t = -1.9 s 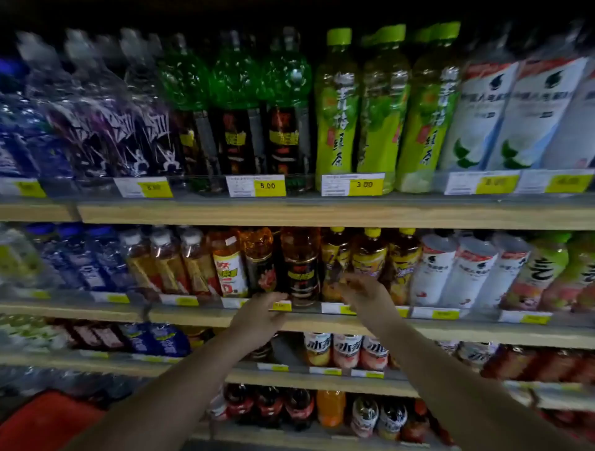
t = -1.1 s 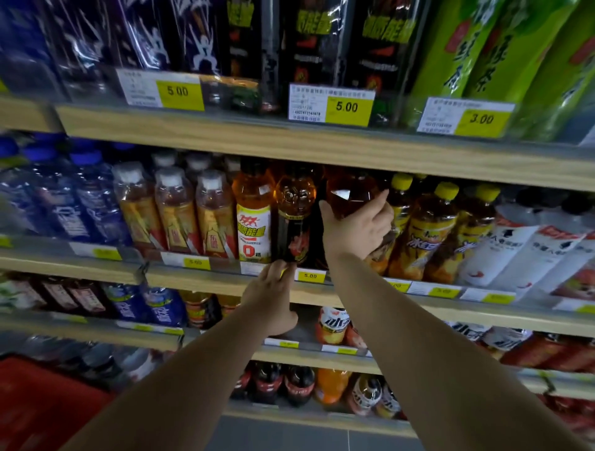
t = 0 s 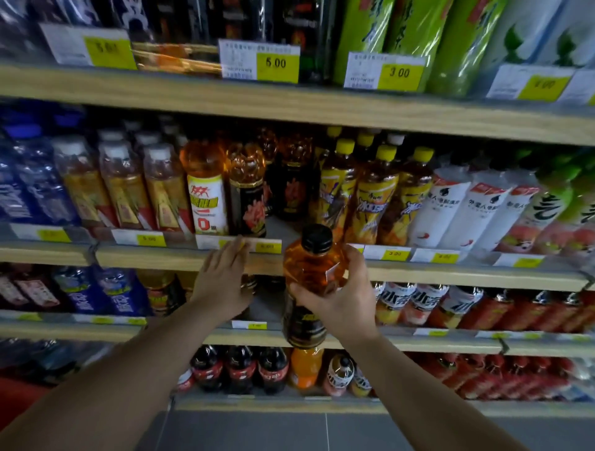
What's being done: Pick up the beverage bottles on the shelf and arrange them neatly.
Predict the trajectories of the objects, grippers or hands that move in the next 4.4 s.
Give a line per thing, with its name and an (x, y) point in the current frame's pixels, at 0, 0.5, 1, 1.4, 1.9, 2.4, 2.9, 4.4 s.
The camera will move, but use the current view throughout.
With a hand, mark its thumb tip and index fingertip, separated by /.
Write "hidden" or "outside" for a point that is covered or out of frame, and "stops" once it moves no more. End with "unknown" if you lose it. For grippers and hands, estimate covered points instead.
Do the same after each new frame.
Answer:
amber energy drink bottle with black label: (311, 284) (299, 307) (274, 301) (267, 289) (262, 283) (266, 290) stops
left hand: (253, 285)/(247, 237) (249, 302)/(241, 266) (247, 352)/(239, 314) (241, 355)/(238, 314) (242, 355)/(238, 314) (246, 358)/(238, 315) (339, 362)/(345, 332) (360, 355)/(361, 335)
right hand: (292, 287)/(335, 241) (280, 322)/(314, 293) (257, 319)/(286, 296) (249, 293)/(282, 269) (250, 288)/(275, 268) (290, 327)/(296, 306) (378, 369)/(390, 337) (385, 373)/(394, 370)

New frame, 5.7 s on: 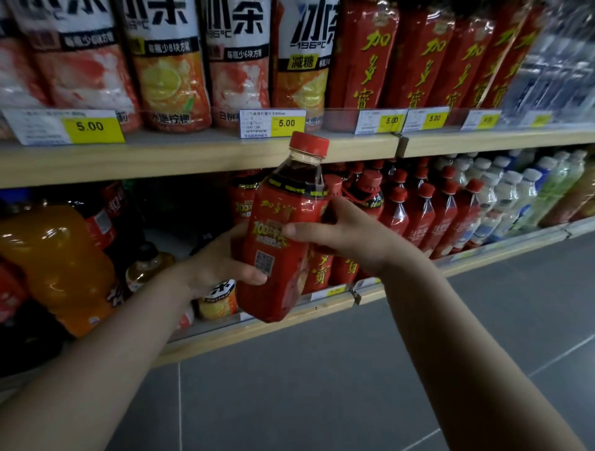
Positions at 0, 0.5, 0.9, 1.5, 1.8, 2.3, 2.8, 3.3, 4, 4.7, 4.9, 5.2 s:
red herbal tea bottle: (282, 232) (360, 137) (469, 14) outside outside (383, 18) (378, 25) stops
lemon iced tea bottle: (216, 296) (216, 296) (216, 296) (216, 296) (216, 296) (216, 296) (216, 296) (216, 296) (218, 278) (235, 254) (259, 224) (283, 165)
left hand: (271, 284)/(285, 228) (301, 168)/(306, 134) (322, 154)/(314, 143) (312, 196)/(309, 142) (326, 170)/(310, 149) (323, 157)/(307, 150) (320, 159)/(308, 147) (311, 165)/(305, 147) (223, 252)/(206, 234) (249, 203)/(221, 206) (268, 163)/(235, 164) (291, 97)/(253, 100)
right hand: (285, 237)/(280, 215) (348, 136)/(375, 133) (441, 26)/(485, 32) outside outside (348, 27)/(397, 28) (343, 28)/(404, 27) (336, 77)/(370, 41) (281, 177)/(298, 140) (284, 180)/(296, 138) (291, 181)/(295, 139) (318, 158)/(301, 144)

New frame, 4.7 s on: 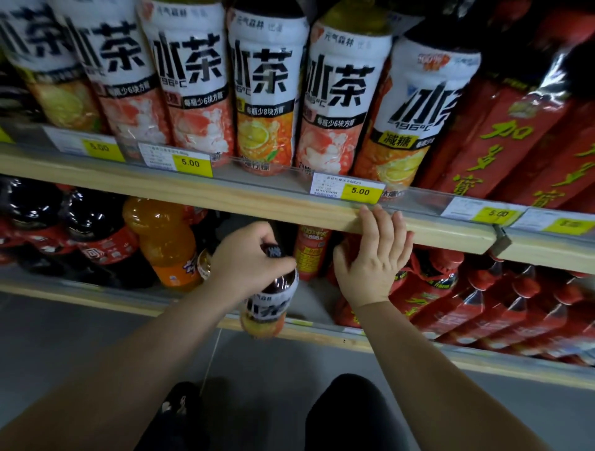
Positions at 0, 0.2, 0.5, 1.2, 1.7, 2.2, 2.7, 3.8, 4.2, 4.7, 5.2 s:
lemon iced tea bottle: (270, 296) (293, 292) (326, 266) (384, 257) (536, 165) (495, 98) (456, 85) (429, 106) stops
peach iced tea bottle: (206, 265) (206, 265) (206, 265) (206, 265) (206, 265) (206, 265) (206, 265) (206, 265) (206, 265) (213, 275) (195, 276)
left hand: (293, 261)/(270, 254) (313, 248)/(287, 232) (350, 205)/(311, 197) (376, 166)/(375, 176) (323, 238)/(334, 215) (323, 238)/(341, 212) (321, 239)/(340, 211) (306, 248)/(321, 210) (234, 244)/(238, 196) (231, 252)/(219, 240) (230, 246)/(201, 238)
right hand: (342, 239)/(367, 205) (347, 244)/(366, 206) (377, 242)/(367, 217) (347, 272)/(410, 260) (472, 174)/(570, 169) (443, 112)/(530, 98) (405, 113)/(492, 89) (358, 192)/(395, 161) (278, 223)/(296, 195) (291, 221)/(299, 194) (287, 231)/(297, 194)

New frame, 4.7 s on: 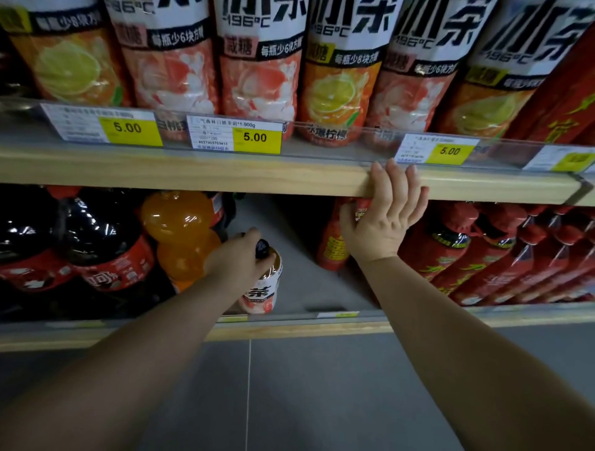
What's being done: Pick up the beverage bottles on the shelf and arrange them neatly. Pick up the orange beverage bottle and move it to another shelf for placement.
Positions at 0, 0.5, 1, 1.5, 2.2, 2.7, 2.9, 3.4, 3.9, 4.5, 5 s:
peach iced tea bottle: (260, 279) (285, 280) (460, 238) (542, 215) outside (488, 5) (457, 25) (448, 25) (438, 49) stops
large orange soda bottle with blue cap: (183, 237) (183, 237) (183, 237) (183, 237) (183, 237) (183, 237) (183, 237) (183, 237) (183, 237) (176, 250) (185, 242)
left hand: (274, 249)/(256, 238) (309, 235)/(278, 231) (474, 144)/(422, 144) (518, 76)/(469, 122) (372, 186)/(368, 164) (376, 185)/(371, 162) (377, 183)/(371, 161) (376, 183)/(369, 162) (354, 213)/(364, 167) (214, 266)/(189, 258) (207, 242)/(160, 225)
right hand: (354, 200)/(380, 163) (355, 211)/(376, 164) (392, 267)/(433, 197) (482, 235)/(542, 181) (536, 13)/outside (431, 36)/outside (413, 53)/(503, 7) (412, 49)/outside (419, 106)/(468, 63) (296, 256)/(304, 241) (232, 277)/(240, 260)

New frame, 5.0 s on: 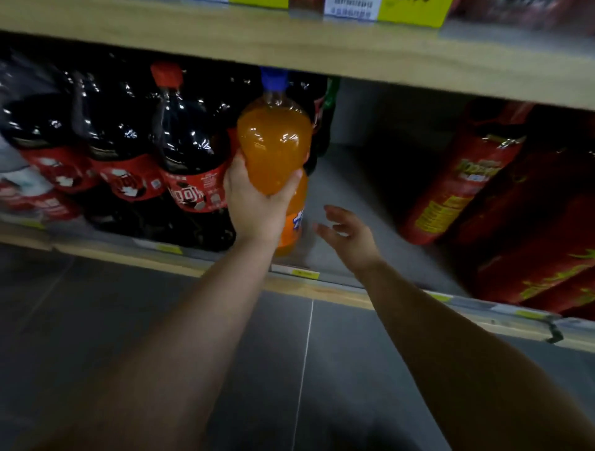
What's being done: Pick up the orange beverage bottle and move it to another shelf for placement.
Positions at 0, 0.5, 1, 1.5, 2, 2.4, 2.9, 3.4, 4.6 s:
large orange soda bottle with blue cap: (276, 167) (289, 176) (330, 188) (433, 220) outside hidden hidden hidden hidden
left hand: (300, 171)/(250, 148) (314, 171)/(273, 168) (342, 162)/(311, 177) (446, 192)/(388, 187) outside/(562, 305) outside unknown
right hand: (313, 223)/(322, 209) (292, 241)/(302, 208) (331, 242)/(360, 187) (409, 287)/(453, 231) (569, 434)/outside outside unknown

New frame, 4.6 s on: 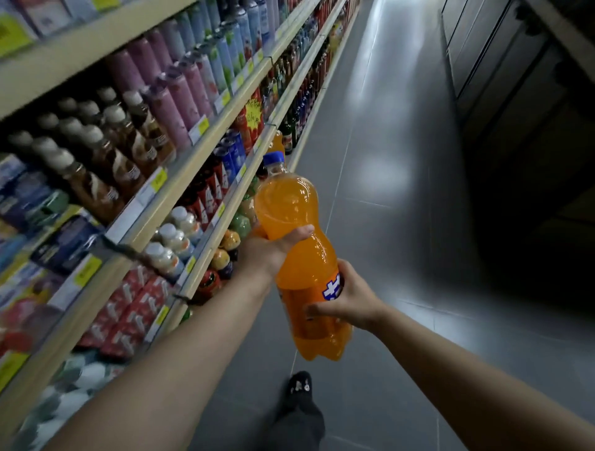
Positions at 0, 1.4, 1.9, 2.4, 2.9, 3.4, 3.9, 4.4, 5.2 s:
large orange soda bottle with blue cap: (301, 259) (348, 53) (333, 57) (322, 94) (311, 135) (293, 133) (286, 130) (280, 131) (280, 135)
left hand: (314, 225)/(291, 219) (352, 24)/(326, 44) (329, 39)/(314, 52) (319, 80)/(308, 93) (307, 124)/(298, 134) (298, 126)/(283, 135) (293, 124)/(277, 135) (291, 127)/(275, 136) (288, 134)/(281, 140)
right hand: (306, 308)/(322, 262) (357, 66)/(355, 64) (349, 68)/(335, 64) (339, 97)/(322, 102) (324, 140)/(312, 138) (305, 140)/(296, 134) (296, 141)/(287, 132) (289, 145)/(284, 134) (289, 148)/(284, 138)

